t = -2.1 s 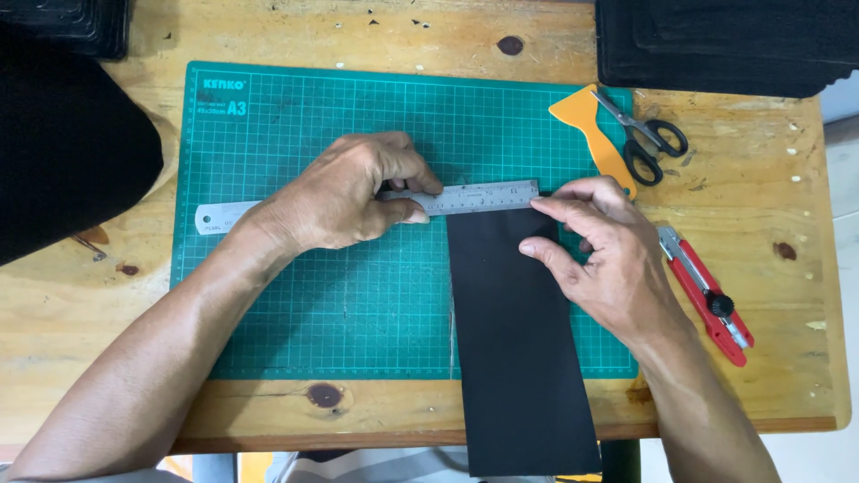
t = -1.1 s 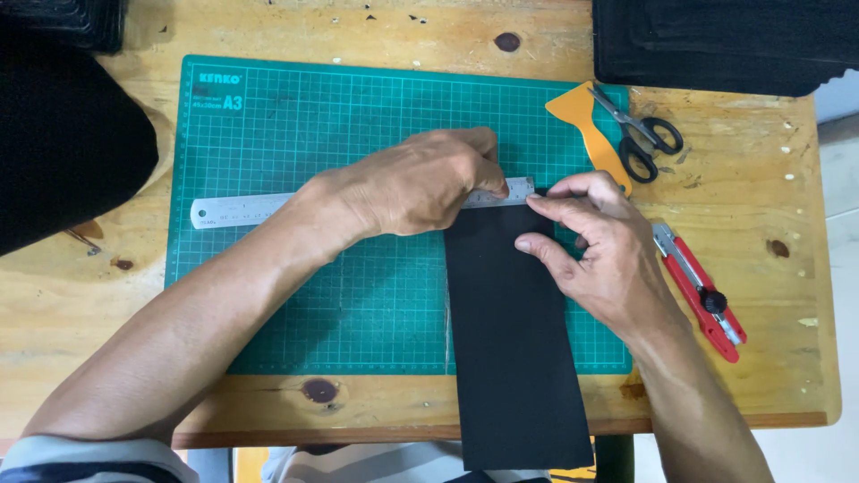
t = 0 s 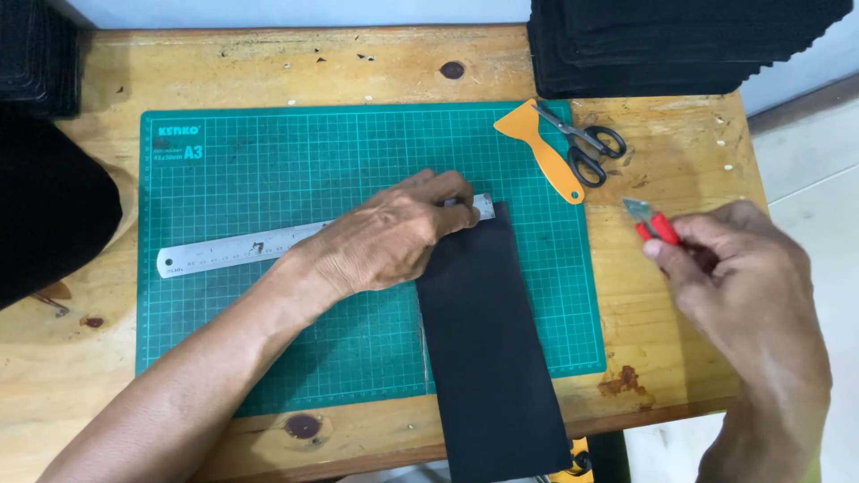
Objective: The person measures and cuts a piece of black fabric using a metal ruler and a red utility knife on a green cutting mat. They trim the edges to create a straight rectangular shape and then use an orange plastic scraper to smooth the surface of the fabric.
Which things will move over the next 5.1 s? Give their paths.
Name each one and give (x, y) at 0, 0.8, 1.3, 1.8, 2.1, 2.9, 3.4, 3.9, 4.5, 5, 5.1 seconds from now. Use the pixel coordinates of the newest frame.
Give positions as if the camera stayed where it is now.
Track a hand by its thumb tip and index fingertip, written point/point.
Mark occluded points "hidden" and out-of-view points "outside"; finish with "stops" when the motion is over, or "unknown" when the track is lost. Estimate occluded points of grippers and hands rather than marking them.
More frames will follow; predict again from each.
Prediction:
metal ruler: (329, 235) (348, 227) (353, 222) (351, 226) (350, 227) (345, 230) (336, 235) stops
red utility knife: (667, 235) (547, 107) (523, 136) (533, 123) (578, 96) (557, 105) (512, 170) stops
left hand: (435, 218)/(478, 221) (473, 236)/(483, 226) (475, 237)/(490, 215) (460, 237)/(494, 215) (463, 236)/(490, 221) (464, 237)/(491, 220) (460, 246)/(487, 221) (378, 224)/(394, 212) (380, 227)/(397, 217) (436, 225)/(477, 218) (444, 235)/(484, 224)
right hand: (650, 249)/(658, 231) (544, 143)/(532, 132) (530, 154)/(504, 154) (525, 161)/(517, 146) (555, 145)/(545, 88) (527, 141)/(526, 89) (484, 206)/(517, 170) stops

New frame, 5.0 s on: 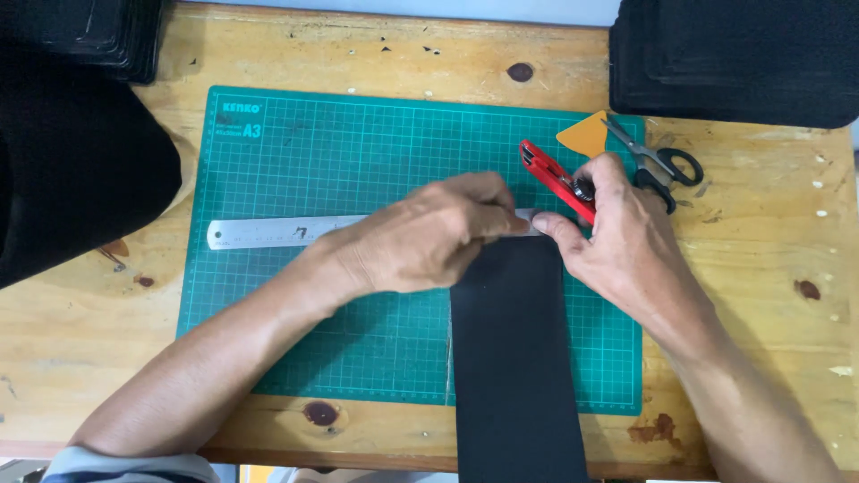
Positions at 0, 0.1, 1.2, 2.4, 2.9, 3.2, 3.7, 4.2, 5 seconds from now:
metal ruler: (376, 228) (376, 229) (396, 225) stops
red utility knife: (568, 188) (565, 188) (595, 128) (584, 130) (586, 132) (582, 130) (582, 131) (594, 118) (587, 131)
left hand: (483, 234)/(527, 233) (488, 245)/(533, 240) (507, 249)/(555, 235) (514, 248)/(552, 237) (512, 246)/(552, 236) (512, 248)/(553, 236) (511, 249)/(553, 236) stops
right hand: (539, 220)/(581, 186) (541, 219)/(580, 185) (568, 179)/(570, 109) (560, 193)/(559, 117) (562, 193)/(560, 119) (560, 196)/(556, 123) (557, 199)/(557, 120) (563, 182)/(568, 109) (565, 197)/(558, 119)

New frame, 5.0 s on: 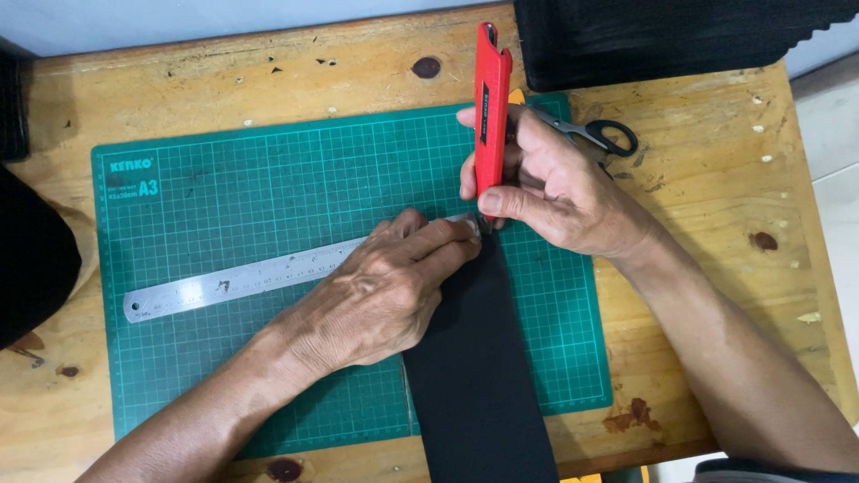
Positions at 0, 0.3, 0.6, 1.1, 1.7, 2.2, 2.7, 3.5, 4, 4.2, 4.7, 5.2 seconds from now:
red utility knife: (491, 126) (491, 127) (486, 130) (492, 119) (489, 129) (490, 128) (488, 130) (489, 119) (565, 176) (547, 168) (561, 222) (561, 222)
left hand: (435, 268)/(480, 243) (435, 268)/(480, 243) (436, 268)/(482, 243) (433, 271)/(481, 243) (437, 269)/(481, 242) (434, 266)/(481, 243) (435, 264)/(481, 245) (433, 267)/(481, 245) (430, 267)/(477, 243) (425, 269)/(480, 244) (425, 264)/(474, 257) (396, 245)/(397, 216)
right hand: (482, 202)/(462, 117) (480, 205)/(461, 119) (477, 211)/(457, 128) (475, 200)/(464, 114) (481, 209)/(460, 125) (481, 210)/(461, 125) (481, 211)/(457, 126) (471, 198)/(461, 114) (572, 225)/(591, 166) (500, 246)/(508, 199) (494, 237)/(499, 248) (491, 220)/(495, 221)

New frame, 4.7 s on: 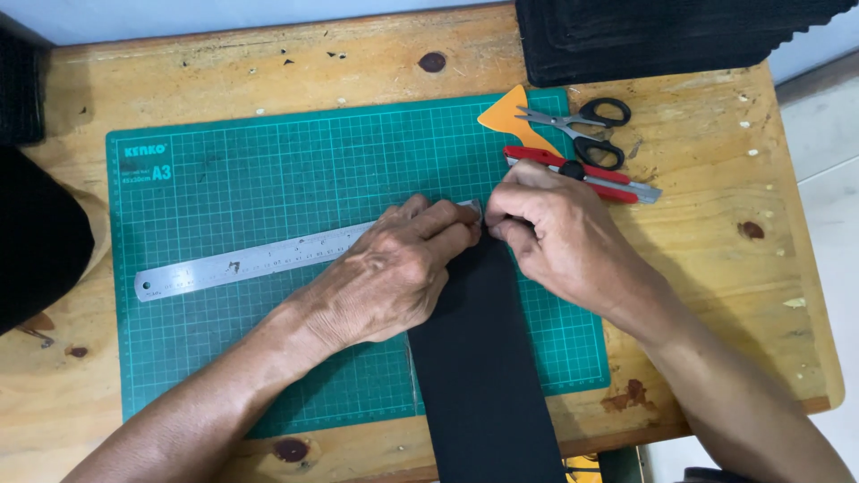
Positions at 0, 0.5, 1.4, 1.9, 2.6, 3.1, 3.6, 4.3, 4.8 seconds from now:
metal ruler: (311, 250) (306, 245) (286, 265) (292, 267) (283, 214) (383, 249) (395, 260) (422, 254) (425, 246)
black fabric strip: (478, 347) (487, 346) (463, 336) (458, 341) (432, 350) (385, 262) (347, 317) stops
left hand: (433, 246)/(480, 239) (403, 232)/(404, 203) (354, 247)/(349, 205) (362, 259)/(352, 208) (295, 147)/(285, 128) (369, 217)/(377, 173) (395, 256)/(394, 172) (435, 331)/(425, 176) (449, 330)/(421, 172)
right hand: (498, 221)/(503, 231) (495, 206)/(500, 207) (554, 213)/(551, 198) (545, 212)/(544, 195) (510, 193)/(505, 184) (439, 105)/(443, 95) (449, 268)/(454, 232) (468, 334)/(449, 318) (472, 347)/(464, 352)

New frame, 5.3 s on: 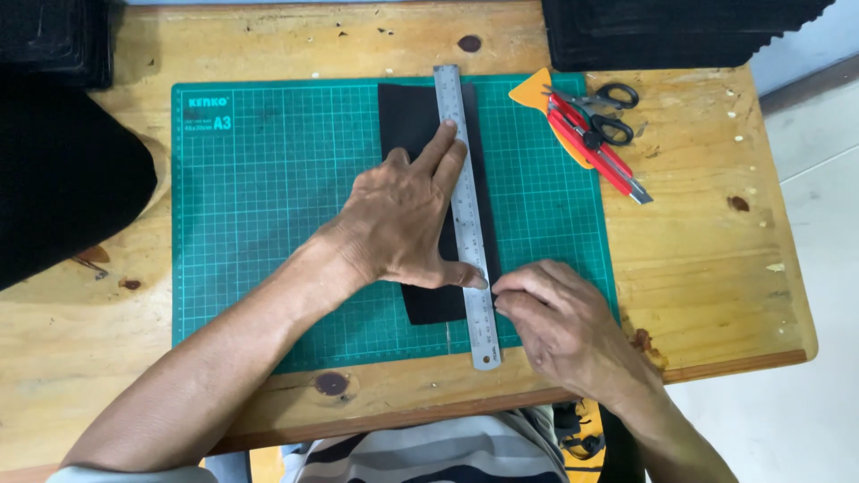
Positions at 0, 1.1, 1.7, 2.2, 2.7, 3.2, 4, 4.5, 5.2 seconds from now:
left hand: (483, 287)/(464, 142) (469, 276)/(460, 153) (472, 262)/(453, 152) (471, 266)/(454, 156) (472, 268)/(459, 146) (472, 256)/(455, 158) (473, 276)/(453, 165) (482, 297)/(450, 171) (475, 275)/(460, 159)
right hand: (506, 302)/(497, 303) (480, 110)/(483, 91) (470, 90)/(461, 68) (479, 92)/(464, 74) (471, 93)/(462, 69) (469, 97)/(468, 66) (489, 317)/(486, 286) (505, 292)/(508, 298) (506, 293)/(508, 298)

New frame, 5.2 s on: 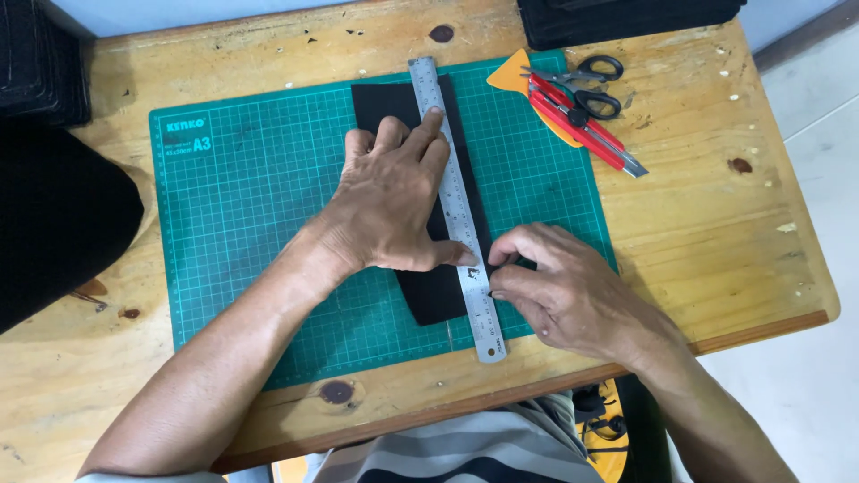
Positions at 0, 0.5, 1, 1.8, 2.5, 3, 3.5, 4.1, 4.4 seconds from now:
red utility knife: (585, 126) (585, 126) (585, 126) (585, 126) (585, 126) (585, 126) (585, 126) (568, 103) (643, 116)
left hand: (469, 268)/(441, 151) (468, 268)/(441, 152) (469, 272)/(436, 160) (470, 278)/(438, 167) (467, 261)/(434, 171) (470, 264)/(437, 161) stops
right hand: (498, 284)/(501, 288) (497, 279)/(501, 293) (493, 281)/(496, 290) (458, 99)/(456, 78) (439, 94)/(434, 73) (497, 288)/(489, 294) (562, 152)/(573, 159) (572, 124)/(591, 82) (649, 140)/(670, 21)

